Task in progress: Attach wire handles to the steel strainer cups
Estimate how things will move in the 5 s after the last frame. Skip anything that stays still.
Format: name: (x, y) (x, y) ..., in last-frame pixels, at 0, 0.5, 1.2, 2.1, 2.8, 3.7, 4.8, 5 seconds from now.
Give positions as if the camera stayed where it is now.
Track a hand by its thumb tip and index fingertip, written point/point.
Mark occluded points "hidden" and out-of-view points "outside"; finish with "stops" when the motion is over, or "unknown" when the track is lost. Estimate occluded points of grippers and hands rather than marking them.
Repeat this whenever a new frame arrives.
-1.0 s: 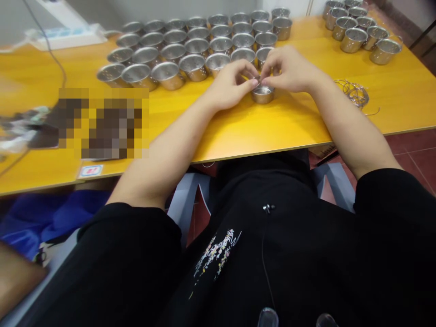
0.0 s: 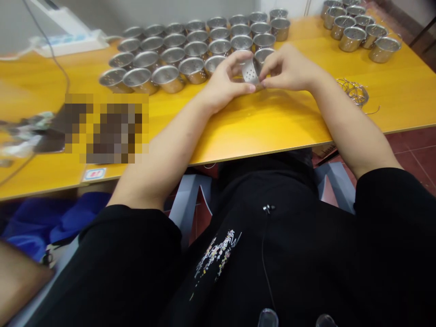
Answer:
perforated steel strainer cup: (251, 73) (256, 78) (256, 79) (254, 80) (257, 80) (247, 72) (253, 81) (253, 81)
curved wire handle: (261, 84) (264, 90) hidden hidden (258, 56) hidden hidden hidden
left hand: (254, 94)/(260, 66) (259, 93)/(264, 65) (253, 96)/(259, 63) (251, 97)/(261, 67) (250, 101)/(256, 66) (248, 95)/(246, 59) (257, 101)/(258, 68) (257, 101)/(258, 68)
right hand: (265, 84)/(258, 86) (254, 94)/(270, 90) (255, 94)/(265, 92) (259, 97)/(262, 94) (264, 53)/(262, 54) (256, 86)/(249, 87) (256, 95)/(265, 93) (257, 92)/(264, 93)

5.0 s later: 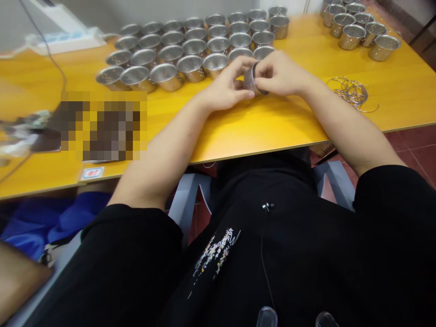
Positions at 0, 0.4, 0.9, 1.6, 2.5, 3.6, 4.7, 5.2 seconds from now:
perforated steel strainer cup: (252, 79) (252, 78) (257, 79) (262, 82) (243, 67) (247, 70) (243, 70) (237, 68)
curved wire handle: hidden hidden (257, 79) (269, 54) (252, 50) (258, 63) hidden hidden
left hand: (256, 99)/(258, 67) (253, 98)/(255, 68) (256, 98)/(257, 69) (257, 93)/(260, 74) (239, 53)/(244, 52) (245, 46)/(249, 63) (260, 86)/(249, 66) (252, 66)/(246, 60)
right hand: (257, 90)/(264, 92) (262, 86)/(264, 90) (265, 81)/(267, 88) (272, 33)/(267, 40) (246, 44)/(257, 45) (253, 43)/(267, 75) (230, 70)/(257, 90) (232, 67)/(251, 84)

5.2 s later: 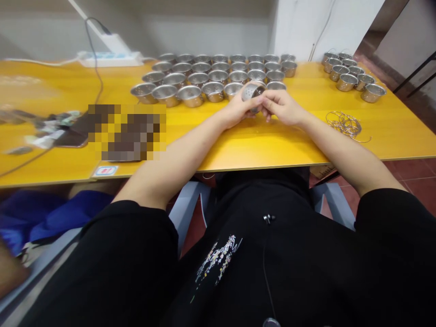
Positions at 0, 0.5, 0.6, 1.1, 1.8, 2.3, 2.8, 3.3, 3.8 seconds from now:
right hand: (250, 96)/(262, 109) (253, 103)/(260, 113) (254, 102)/(260, 113) (254, 104)/(262, 116) (256, 109)/(261, 120) (255, 108)/(263, 118) (254, 107)/(262, 118) (256, 94)/(265, 101) (257, 90)/(270, 97)

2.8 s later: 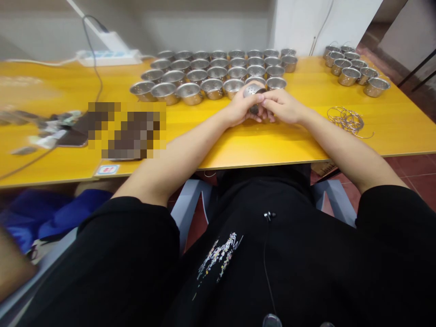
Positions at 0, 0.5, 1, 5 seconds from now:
perforated steel strainer cup: (253, 95) (256, 94) (259, 95) (354, 85)
left hand: (267, 94)/(262, 89) (270, 92)/(264, 88) (269, 97)/(262, 88) (272, 102)/(271, 96)
right hand: (254, 103)/(262, 114) (255, 90)/(265, 97) (256, 86)/(269, 93) (298, 94)/(299, 71)

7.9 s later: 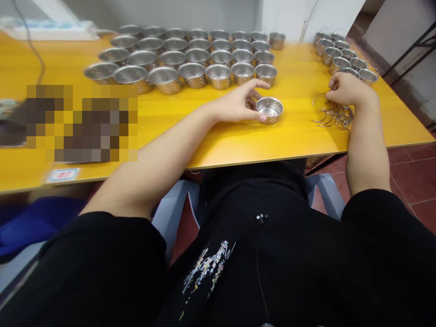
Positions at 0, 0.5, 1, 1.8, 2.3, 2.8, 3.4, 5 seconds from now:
perforated steel strainer cup: (269, 110) (269, 110) (270, 112) (269, 111) (266, 107) (263, 103) (262, 102) hidden
curved wire handle: (320, 95) (309, 74) (266, 82) (268, 81) (269, 83) (267, 81) (266, 82) hidden
left hand: (265, 125)/(268, 92) (268, 114)/(267, 91) (270, 95)/(261, 98) (268, 131)/(266, 88) (263, 123)/(266, 96) (262, 120)/(263, 93) (263, 119)/(266, 93) unknown
right hand: (329, 96)/(332, 90) (314, 88)/(323, 71) (263, 90)/(265, 81) (266, 88)/(267, 81) (268, 85)/(268, 81) (268, 83)/(269, 78) (263, 86)/(266, 80) (290, 89)/(282, 83)

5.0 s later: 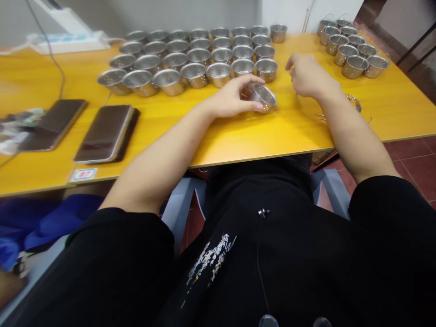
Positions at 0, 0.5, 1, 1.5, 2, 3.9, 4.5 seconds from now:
curved wire handle: hidden (274, 72) (270, 73) (266, 77) (264, 80) (267, 84) (268, 85)
right hand: (292, 82)/(284, 76) (268, 67)/(277, 84) (266, 65)/(284, 74) (262, 72)/(283, 81) (251, 78)/(281, 86) (251, 68)/(280, 82) (254, 77)/(282, 84)

